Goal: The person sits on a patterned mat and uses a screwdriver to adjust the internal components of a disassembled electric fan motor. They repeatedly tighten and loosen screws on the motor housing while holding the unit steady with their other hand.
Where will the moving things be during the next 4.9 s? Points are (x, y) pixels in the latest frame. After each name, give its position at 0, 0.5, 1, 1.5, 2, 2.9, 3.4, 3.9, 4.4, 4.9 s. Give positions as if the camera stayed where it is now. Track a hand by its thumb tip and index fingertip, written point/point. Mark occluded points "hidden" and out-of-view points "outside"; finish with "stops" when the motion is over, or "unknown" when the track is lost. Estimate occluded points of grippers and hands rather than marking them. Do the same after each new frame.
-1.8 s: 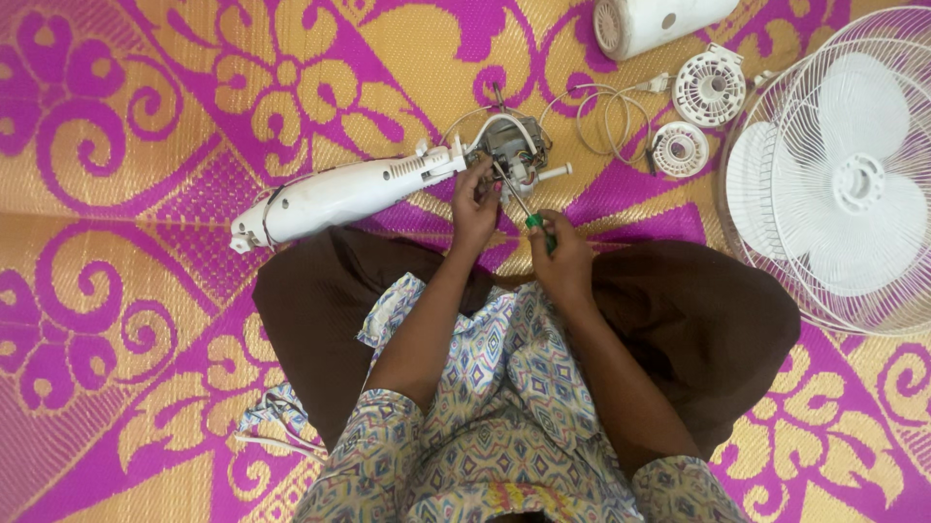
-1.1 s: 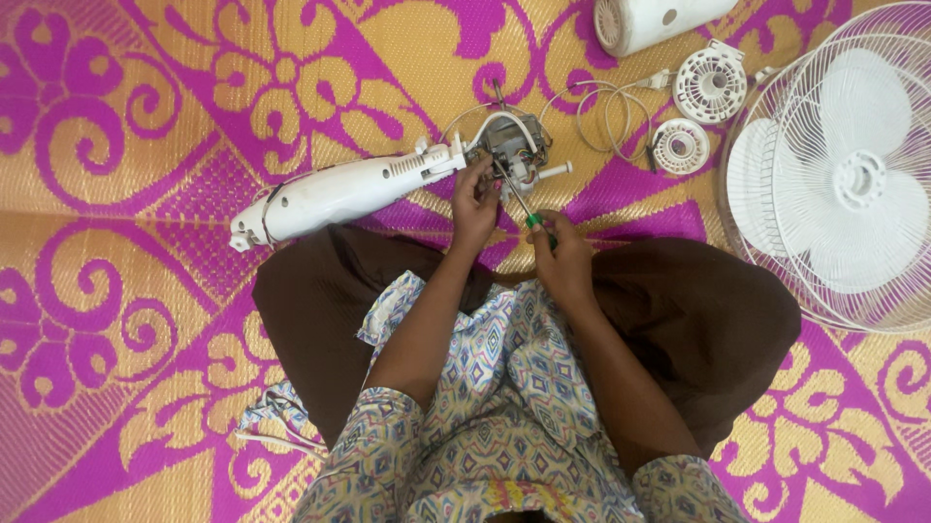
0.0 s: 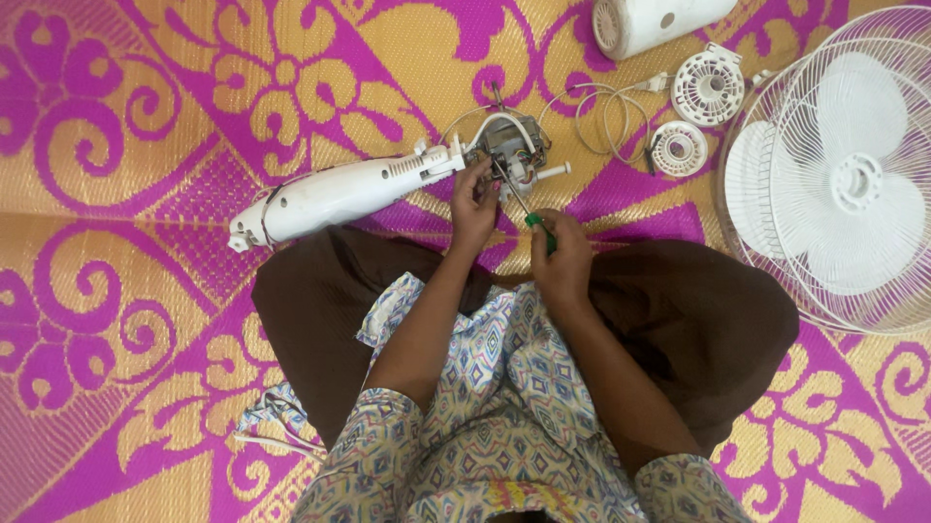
green-handled screwdriver: (528, 214) (526, 214) (513, 200) (519, 220) (523, 215) (518, 226) stops
left hand: (498, 185)/(490, 160) (498, 187)/(491, 162) (514, 211)/(516, 211) (513, 209)/(522, 207) (518, 210)/(523, 207) (515, 216)/(524, 209) (513, 211)/(521, 208) (513, 214)/(519, 214) (513, 211)/(519, 207) (514, 208)/(521, 205)
right hand: (538, 228)/(540, 215) (527, 235)/(524, 226) (509, 247)/(508, 229) (530, 235)/(518, 239) (522, 243)/(538, 228) (525, 243)/(520, 240) (525, 238)/(515, 239) (509, 247)/(523, 235) (516, 249)/(532, 238) (523, 238)/(521, 241)

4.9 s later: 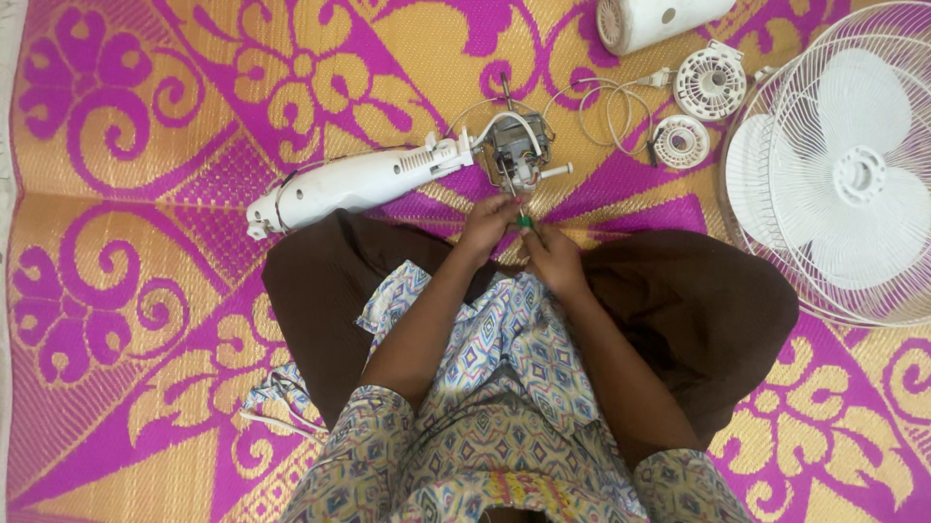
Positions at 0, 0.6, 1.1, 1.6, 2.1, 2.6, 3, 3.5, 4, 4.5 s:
green-handled screwdriver: (522, 218) (527, 218) (527, 213) (528, 211) (527, 218) (526, 218) (544, 210) (569, 168) (578, 158) (579, 159)
left hand: (517, 204)/(525, 201) (519, 208)/(524, 202) (521, 202)/(527, 200) (522, 203)/(526, 199) (521, 209)/(529, 198) (521, 206)/(528, 200) (504, 190)/(507, 190) (513, 162)/(503, 173) (505, 158)/(501, 165) (512, 162)/(510, 175)
right hand: (525, 234)/(524, 237) (538, 227)/(529, 232) (529, 221)/(540, 215) (533, 231)/(543, 219) (532, 227)/(535, 223) (533, 219)/(538, 214) (547, 221)/(557, 211) (572, 187)/(584, 178) (580, 178)/(592, 170) (583, 179)/(594, 170)

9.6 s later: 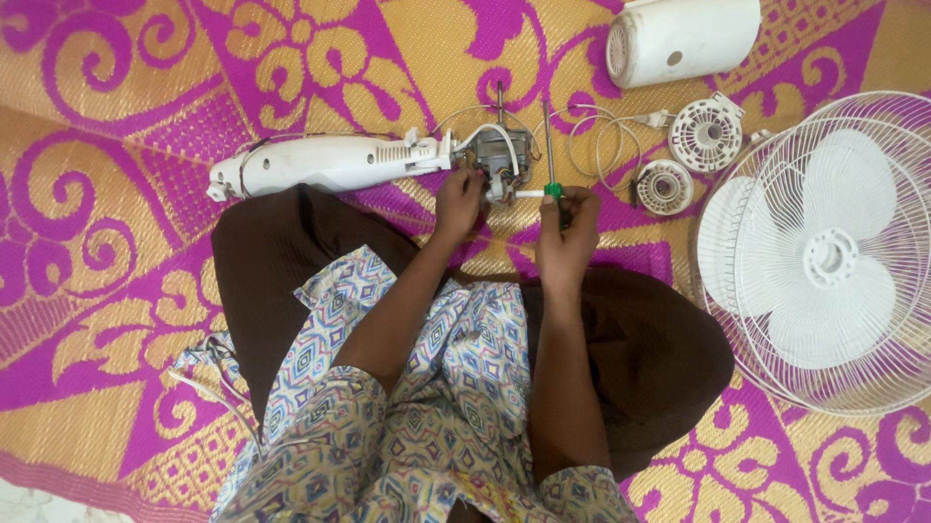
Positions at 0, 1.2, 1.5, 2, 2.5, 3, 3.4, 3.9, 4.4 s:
green-handled screwdriver: (553, 176) (772, 232) (767, 225) (523, 238) (503, 250) (511, 254) stops
white fan column: (329, 163) (329, 163) (329, 163) (335, 169) (334, 167) (337, 171) (386, 159) (398, 146) (409, 147)
grey metal fan motor: (502, 160) (502, 160) (502, 160) (502, 160) (502, 160) (506, 172) (569, 172) (579, 174) (572, 181)
small dark link bar: hidden (635, 201) (626, 218) stops
left hand: (480, 174)/(479, 183) (650, 220)/(645, 213) (618, 264)/(629, 244) (345, 199)/(327, 151) (350, 192)/(345, 146) (359, 200)/(353, 145) (420, 193)/(420, 136) (427, 173)/(432, 120) (395, 179)/(377, 119)
right hand: (550, 196)/(564, 189) (763, 261)/(780, 261) (759, 253)/(776, 253) (528, 252)/(537, 235) (512, 250)/(533, 235) (539, 184)/(529, 183) (623, 180)/(612, 180) (619, 181)/(613, 184) (606, 196)/(602, 184)

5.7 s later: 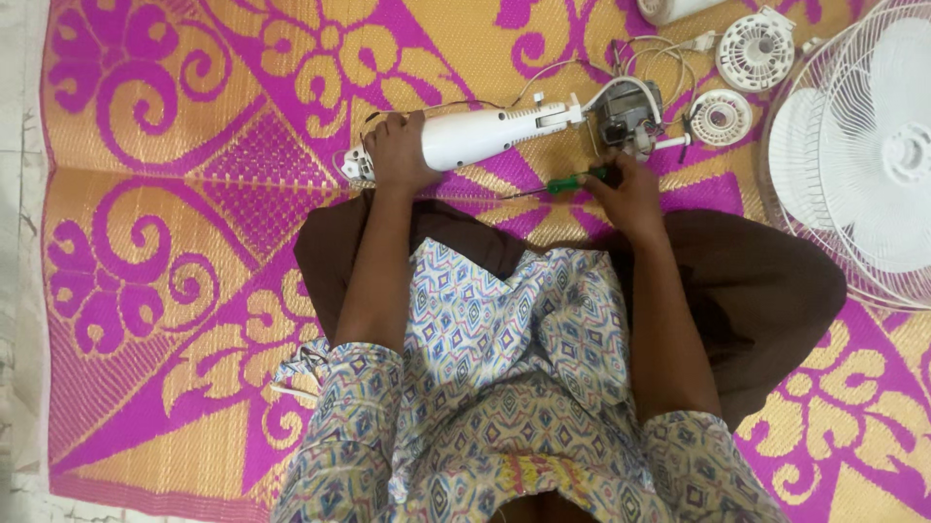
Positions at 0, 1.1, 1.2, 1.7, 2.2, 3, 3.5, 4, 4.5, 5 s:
green-handled screwdriver: (556, 186) (562, 132) (558, 132) (531, 130) (509, 131) (509, 122) (514, 123) (520, 123) (503, 132) (512, 145)
left hand: (445, 172)/(420, 118) (443, 163)/(420, 124) (442, 166)/(420, 125) (447, 172)/(418, 124) (456, 175)/(438, 122) (470, 174)/(457, 115) stops
right hand: (584, 181)/(597, 171) (580, 156)/(591, 144) (575, 157)/(580, 146) (548, 162)/(534, 148) (525, 148)/(510, 142) (506, 135)/(531, 126) (507, 146)/(505, 137) (534, 147)/(528, 129) (496, 162)/(495, 144) (510, 167)/(509, 167)

